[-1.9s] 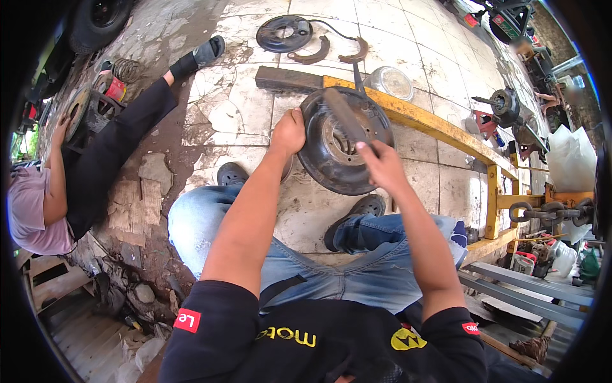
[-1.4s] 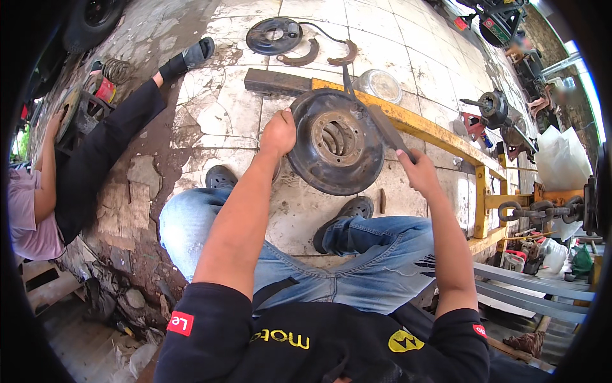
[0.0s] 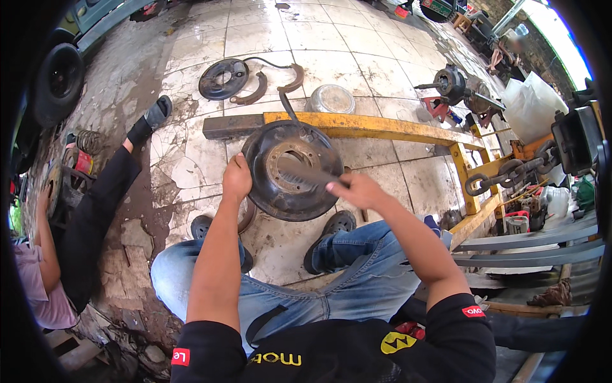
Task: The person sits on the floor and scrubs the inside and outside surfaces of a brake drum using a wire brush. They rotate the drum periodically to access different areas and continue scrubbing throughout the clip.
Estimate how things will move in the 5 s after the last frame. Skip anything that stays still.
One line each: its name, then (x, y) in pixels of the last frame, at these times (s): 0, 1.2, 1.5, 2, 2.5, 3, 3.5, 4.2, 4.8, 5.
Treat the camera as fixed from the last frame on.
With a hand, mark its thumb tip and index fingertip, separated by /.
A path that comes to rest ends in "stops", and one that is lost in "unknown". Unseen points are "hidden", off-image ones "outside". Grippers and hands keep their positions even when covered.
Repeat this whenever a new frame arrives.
wire brush: (311, 175) (310, 199) (360, 156) (358, 157) (335, 184) (333, 189) (314, 198) (366, 142) (320, 180) (368, 142)
right hand: (329, 188)/(340, 191) (337, 200)/(328, 185) (381, 163)/(377, 149) (378, 167)/(372, 154) (363, 184)/(353, 171) (355, 190)/(346, 176) (342, 197)/(331, 186) (380, 157)/(376, 143) (348, 179)/(339, 167) (382, 154)/(380, 142)

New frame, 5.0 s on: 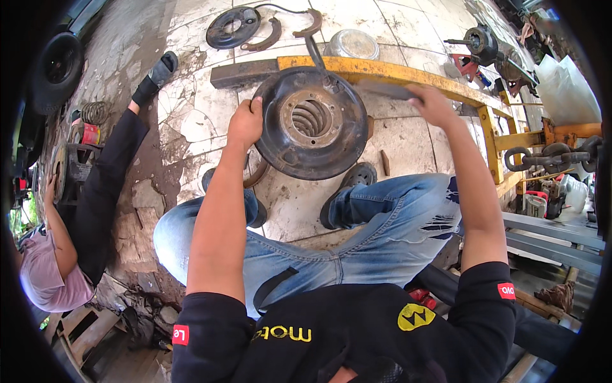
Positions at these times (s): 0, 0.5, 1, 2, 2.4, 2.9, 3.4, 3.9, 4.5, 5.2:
wire brush: (390, 91) (386, 90) (360, 87) (385, 122) (379, 85) (370, 97) (363, 92) (363, 94) (300, 112) (313, 97)
left hand: (258, 99)/(254, 110) (258, 97)/(254, 107) (260, 98)/(256, 110) (258, 102)/(255, 114) (257, 102)/(253, 113) (255, 102)/(252, 114) (247, 105)/(246, 117) stops
right hand: (406, 105)/(403, 92) (401, 108)/(403, 100) (363, 108)/(376, 93) (391, 142)/(395, 118) (377, 105)/(386, 94) (360, 114)/(360, 113) (354, 110)/(355, 108) (354, 109)/(355, 108) (314, 130)/(321, 106) (320, 116)/(321, 91)

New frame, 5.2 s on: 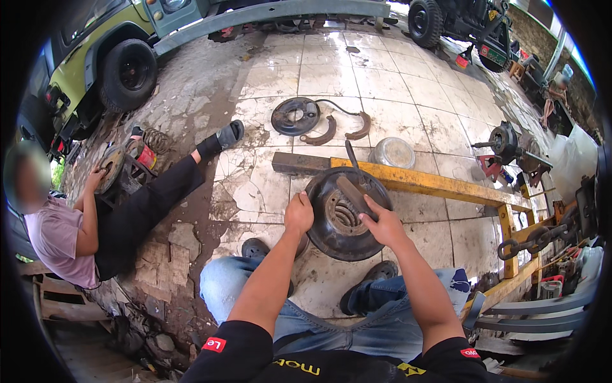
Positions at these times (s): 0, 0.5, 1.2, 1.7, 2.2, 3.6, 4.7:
wire brush: (358, 198) (361, 179) (395, 247) hidden hidden hidden hidden
small brown piece of sandpaper: (397, 227) (397, 227) (397, 227) (397, 227) (392, 223) (325, 196) (342, 206)
right hand: (360, 216)/(365, 195) (366, 203)/(376, 177) (391, 225)/(389, 227) (389, 235)/(399, 235) (396, 227)/(405, 221) (329, 213)/(334, 195) (352, 221)/(351, 206)

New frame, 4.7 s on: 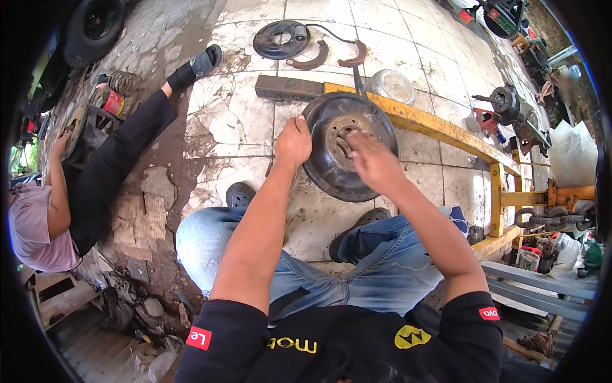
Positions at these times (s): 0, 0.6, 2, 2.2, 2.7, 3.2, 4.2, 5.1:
small brown piece of sandpaper: (350, 137) (370, 159) (364, 155) (366, 154) (361, 155) (340, 141) (355, 119) (347, 116)
right hand: (353, 155)/(351, 138) (359, 181)/(359, 163) (356, 178)/(355, 161) (357, 177)/(356, 160) (350, 182)/(348, 162) (329, 172)/(329, 146) (339, 137)/(351, 119) (333, 135)/(342, 117)

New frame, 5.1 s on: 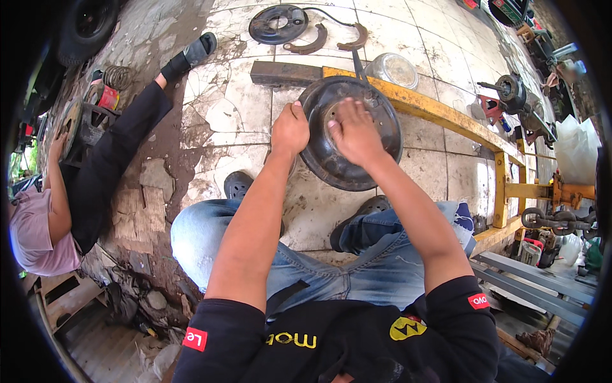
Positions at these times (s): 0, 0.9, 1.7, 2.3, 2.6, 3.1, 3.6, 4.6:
small brown piece of sandpaper: (348, 102) (346, 104) (357, 103) (348, 102) (351, 103) (336, 109) (347, 102) (350, 106)
right hand: (333, 122)/(343, 103) (335, 121)/(338, 103) (340, 119)/(345, 104) (331, 117)/(345, 99) (332, 117)/(347, 100) (321, 128)/(334, 106) stops

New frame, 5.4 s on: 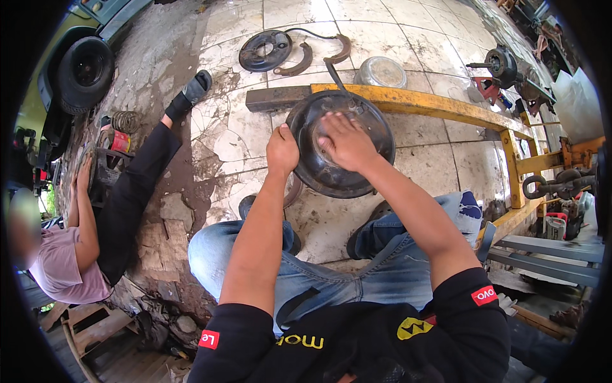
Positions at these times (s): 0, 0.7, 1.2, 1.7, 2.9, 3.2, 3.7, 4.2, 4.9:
small brown piece of sandpaper: (330, 120) (330, 128) (333, 136) (334, 139) (334, 149) (346, 159) (344, 162) (337, 161) (330, 149)
right hand: (319, 143)/(325, 120) (319, 151)/(323, 128) (323, 167)/(321, 143) (322, 178)/(324, 149) (323, 185)/(321, 154) (339, 198)/(334, 167) (338, 200)/(332, 170) (331, 199)/(325, 169) (325, 190)/(319, 160)

